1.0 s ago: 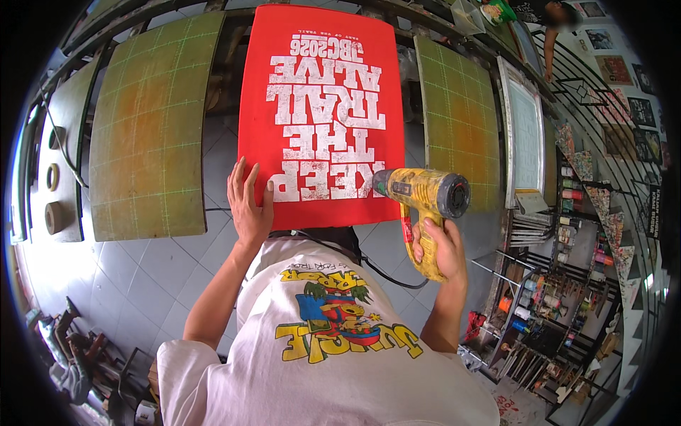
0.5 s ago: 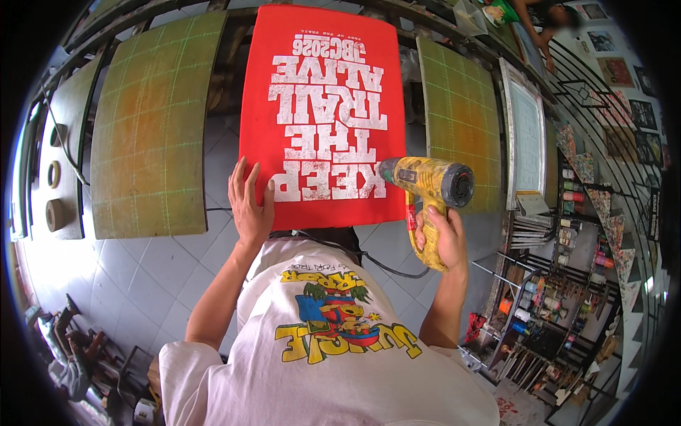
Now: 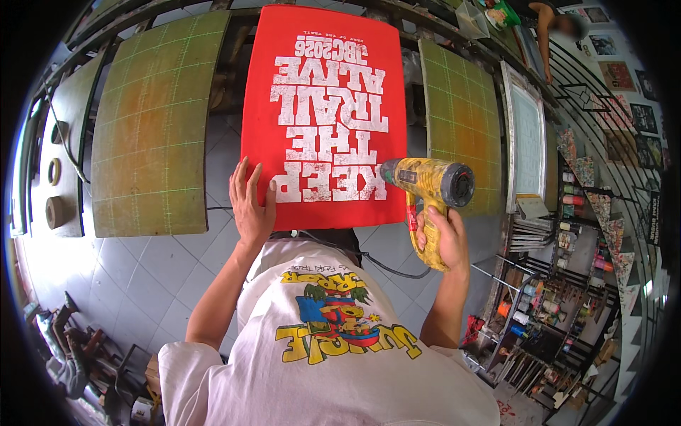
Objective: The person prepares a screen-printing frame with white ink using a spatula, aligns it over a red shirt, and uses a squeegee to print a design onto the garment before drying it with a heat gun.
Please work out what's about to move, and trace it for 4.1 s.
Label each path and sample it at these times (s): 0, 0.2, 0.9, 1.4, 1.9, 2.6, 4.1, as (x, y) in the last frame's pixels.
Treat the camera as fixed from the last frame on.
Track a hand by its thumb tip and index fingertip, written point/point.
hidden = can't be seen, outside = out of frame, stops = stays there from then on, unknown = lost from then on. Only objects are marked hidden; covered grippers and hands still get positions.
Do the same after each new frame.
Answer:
yellow heat gun: (430, 192) (430, 192) (424, 216) (393, 213) (394, 213) (405, 195) (356, 176)
right hand: (431, 206)/(424, 211) (432, 207)/(424, 213) (427, 236)/(421, 243) (397, 238)/(391, 239) (400, 237)/(394, 238) (407, 216)/(401, 219) (361, 199)/(358, 207)

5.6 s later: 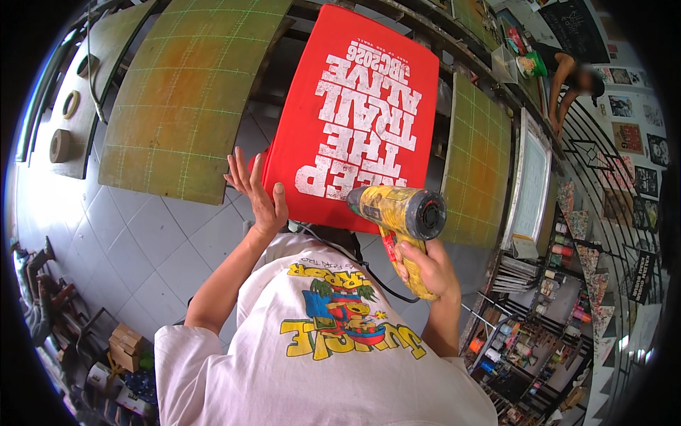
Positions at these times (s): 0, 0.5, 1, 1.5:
yellow heat gun: (398, 217) (388, 210) (372, 198) (356, 188)
left hand: (278, 182)/(257, 154) (254, 175)/(243, 154) (258, 176)/(251, 153) (249, 194)/(223, 164)
right hand: (403, 244)/(399, 243) (393, 236)/(388, 239) (379, 223)/(375, 229) (365, 213)/(360, 218)

